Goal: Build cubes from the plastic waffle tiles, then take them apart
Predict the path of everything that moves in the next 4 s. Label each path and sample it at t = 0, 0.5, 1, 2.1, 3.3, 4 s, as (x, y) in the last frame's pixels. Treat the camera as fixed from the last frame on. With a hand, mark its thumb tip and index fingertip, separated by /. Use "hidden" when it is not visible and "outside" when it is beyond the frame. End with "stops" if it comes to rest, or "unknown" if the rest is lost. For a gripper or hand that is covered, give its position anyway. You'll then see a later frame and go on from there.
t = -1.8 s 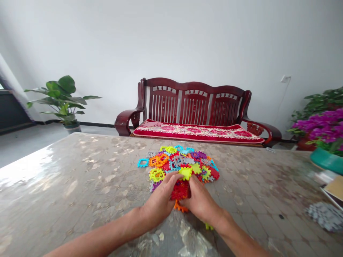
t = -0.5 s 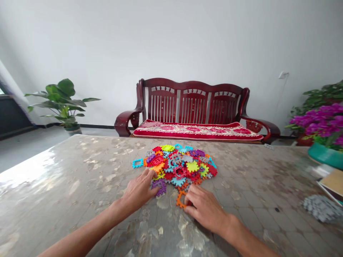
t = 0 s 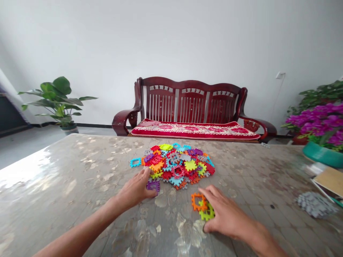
pile of colorful waffle tiles: (177, 166) (177, 166) (177, 166) (175, 166) (170, 171) (171, 171)
orange frame tile: (199, 202) (205, 207) (202, 201) hidden hidden hidden
lime green window tile: (207, 211) (204, 206) (202, 199) hidden hidden hidden
red solid waffle tile: (210, 170) (210, 170) (210, 170) (210, 171) (202, 176) (202, 177)
left hand: (153, 190)/(152, 178) (150, 192)/(153, 178) (151, 190)/(155, 179) (145, 156)/(142, 153) (146, 152)/(149, 150) (146, 153)/(148, 153)
right hand: (208, 229)/(198, 193) (206, 210)/(203, 203) (204, 208)/(200, 197) (201, 150)/(199, 150) (209, 158)/(203, 157) (207, 159)/(203, 158)

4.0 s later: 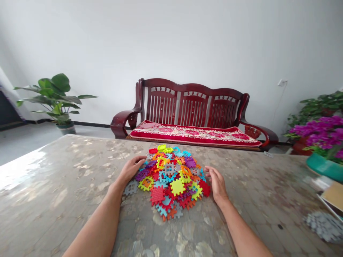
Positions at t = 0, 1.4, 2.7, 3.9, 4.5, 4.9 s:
red solid waffle tile: (205, 188) (204, 187) (215, 170) stops
red round-hole tile: hidden hidden hidden (190, 177) (214, 164) (219, 168)
right hand: (210, 169)/(205, 167) (209, 196)/(203, 178) (213, 172)/(211, 168) (190, 182)/(187, 171) (218, 163)/(218, 160) (223, 165)/(220, 163)

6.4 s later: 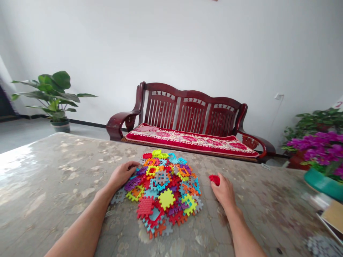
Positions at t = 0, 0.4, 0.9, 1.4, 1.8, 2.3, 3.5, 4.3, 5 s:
red solid waffle tile: hidden hidden hidden (173, 181) (196, 178) (196, 179) (219, 173) (215, 178) (216, 178)
right hand: (215, 181)/(218, 174) (205, 179)/(203, 174) (178, 183)/(173, 183) (179, 181)/(176, 180) (201, 173)/(197, 170) (193, 183)/(195, 171) (216, 174)/(221, 170) (214, 180)/(223, 173) (204, 177)/(202, 173)

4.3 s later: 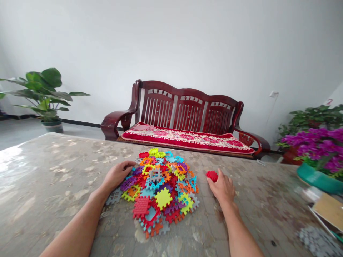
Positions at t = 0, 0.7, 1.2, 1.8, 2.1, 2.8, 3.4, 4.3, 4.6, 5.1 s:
red window tile: hidden hidden hidden hidden (177, 180) (191, 178) (190, 177) (215, 173) stops
right hand: (211, 178)/(219, 171) (201, 175)/(199, 171) (177, 184)/(172, 175) (175, 186)/(172, 176) (177, 184)/(176, 180) (197, 175)/(195, 174) (190, 182)/(189, 172) (217, 175)/(218, 165) (217, 176)/(219, 167) (214, 177)/(222, 170)

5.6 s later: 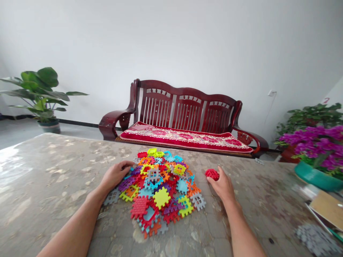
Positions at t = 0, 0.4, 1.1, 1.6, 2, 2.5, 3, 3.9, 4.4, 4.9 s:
red arch-frame tile: hidden hidden hidden (175, 182) (182, 173) (191, 175) (201, 169) (212, 173) stops
right hand: (210, 176)/(217, 166) (209, 176)/(216, 167) (180, 183)/(175, 179) (178, 187)/(173, 185) (185, 172)/(183, 172) (190, 176)/(192, 170) (200, 172)/(203, 164) (208, 177)/(221, 168) (209, 177)/(222, 169) (179, 185)/(176, 181)

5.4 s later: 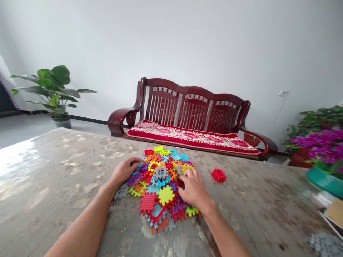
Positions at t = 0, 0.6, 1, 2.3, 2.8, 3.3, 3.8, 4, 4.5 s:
red open-frame tile: hidden hidden (181, 186) (181, 185) (182, 180) (200, 176) (200, 176) (200, 175) (220, 172)
right hand: (181, 187)/(179, 182) (182, 186)/(179, 180) (182, 188)/(181, 185) (183, 193)/(178, 177) (181, 181)/(181, 177) (199, 169)/(198, 170) (199, 183)/(199, 170) (198, 180)/(197, 170) (219, 171)/(224, 167)

